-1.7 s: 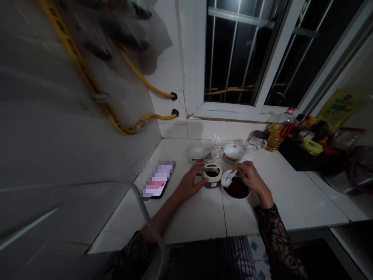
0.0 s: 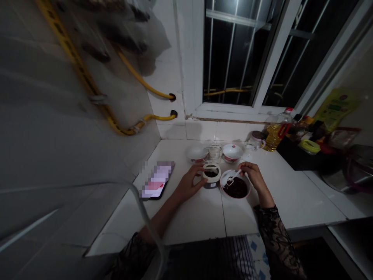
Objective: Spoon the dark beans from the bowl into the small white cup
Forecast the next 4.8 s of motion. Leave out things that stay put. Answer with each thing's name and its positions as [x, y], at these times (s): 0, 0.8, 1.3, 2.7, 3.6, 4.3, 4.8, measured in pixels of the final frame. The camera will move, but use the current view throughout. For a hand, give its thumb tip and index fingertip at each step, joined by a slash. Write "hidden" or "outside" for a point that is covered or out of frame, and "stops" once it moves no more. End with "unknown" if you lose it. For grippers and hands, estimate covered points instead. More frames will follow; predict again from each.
small white plastic spoon: [234, 177] [224, 168] [229, 180] [230, 168] [230, 178] [232, 180] [233, 175]
right hand: [241, 168]/[239, 169] [236, 165]/[229, 165] [234, 172]/[229, 176] [238, 161]/[236, 163] [235, 171]/[231, 175] [237, 170]/[235, 172] [239, 168]/[237, 169]

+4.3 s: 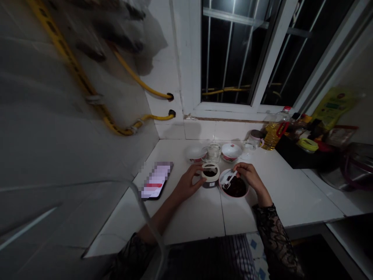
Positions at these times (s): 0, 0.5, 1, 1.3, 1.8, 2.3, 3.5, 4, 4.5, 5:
small white plastic spoon: [231, 179] [232, 175] [231, 173] [222, 164] [232, 170] [230, 181] [231, 178] [231, 172] [225, 167] [229, 182]
right hand: [236, 169]/[233, 171] [238, 167]/[236, 168] [238, 164]/[236, 165] [231, 160]/[226, 162] [240, 163]/[235, 166] [232, 172]/[230, 176] [236, 169]/[233, 172] [238, 162]/[235, 164] [236, 164]/[229, 165] [231, 173]/[228, 178]

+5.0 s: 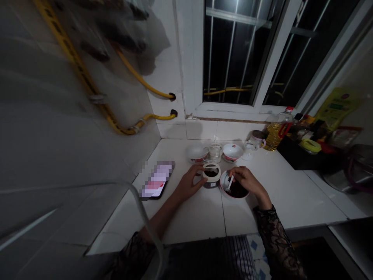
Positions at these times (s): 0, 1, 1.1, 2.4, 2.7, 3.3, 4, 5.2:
small white plastic spoon: [231, 183] [233, 178] [234, 177] [230, 183] [234, 179] [234, 179] [232, 171] [231, 180]
right hand: [232, 174]/[229, 178] [240, 168]/[238, 169] [240, 167]/[238, 168] [233, 174]/[229, 178] [239, 169]/[236, 171] [239, 168]/[237, 171] [239, 162]/[236, 163] [233, 169]/[232, 174]

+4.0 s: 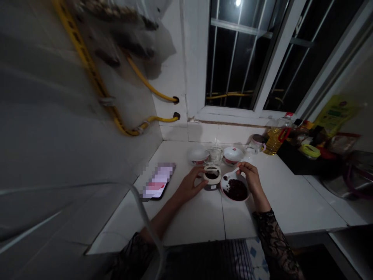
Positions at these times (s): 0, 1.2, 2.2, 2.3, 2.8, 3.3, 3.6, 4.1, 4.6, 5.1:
small white plastic spoon: [232, 173] [231, 183] [239, 181] [243, 176] [239, 174] [230, 180] [239, 180] [238, 177] [238, 179] [236, 175]
right hand: [239, 165]/[236, 166] [233, 172]/[232, 177] [243, 174]/[237, 178] [246, 171]/[239, 173] [240, 174]/[234, 175] [236, 175]/[229, 176] [242, 174]/[237, 177] [242, 172]/[237, 174] [244, 169]/[240, 171] [241, 166]/[240, 168]

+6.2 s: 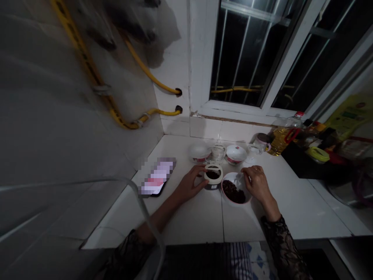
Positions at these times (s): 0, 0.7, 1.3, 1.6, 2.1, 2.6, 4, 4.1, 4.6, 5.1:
small white plastic spoon: [238, 177] [238, 180] [238, 172] [220, 169] [240, 177] [239, 179] [238, 175] [236, 171] [233, 166] [236, 180]
right hand: [245, 173]/[240, 174] [247, 170]/[244, 172] [247, 164]/[245, 166] [232, 167]/[223, 166] [248, 171]/[243, 171] [248, 172]/[244, 173] [248, 166]/[245, 169] [247, 163]/[243, 164] [241, 170]/[233, 167] [241, 175]/[236, 175]

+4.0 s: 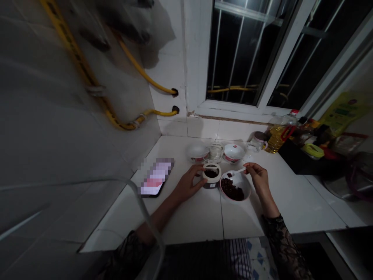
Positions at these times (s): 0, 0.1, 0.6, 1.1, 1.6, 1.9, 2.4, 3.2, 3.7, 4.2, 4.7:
small white plastic spoon: [236, 173] [234, 169] [231, 164] [234, 177] [238, 178] [237, 177] [228, 164] [235, 177] [235, 178] [236, 176] [224, 164]
right hand: [246, 164]/[243, 166] [245, 161]/[241, 162] [239, 168]/[231, 165] [239, 173]/[234, 173] [245, 170]/[241, 171] [246, 170]/[242, 171] [238, 161]/[233, 160] [241, 172]/[235, 172] [244, 170]/[240, 171] [244, 168]/[242, 170] [233, 163]/[227, 162]

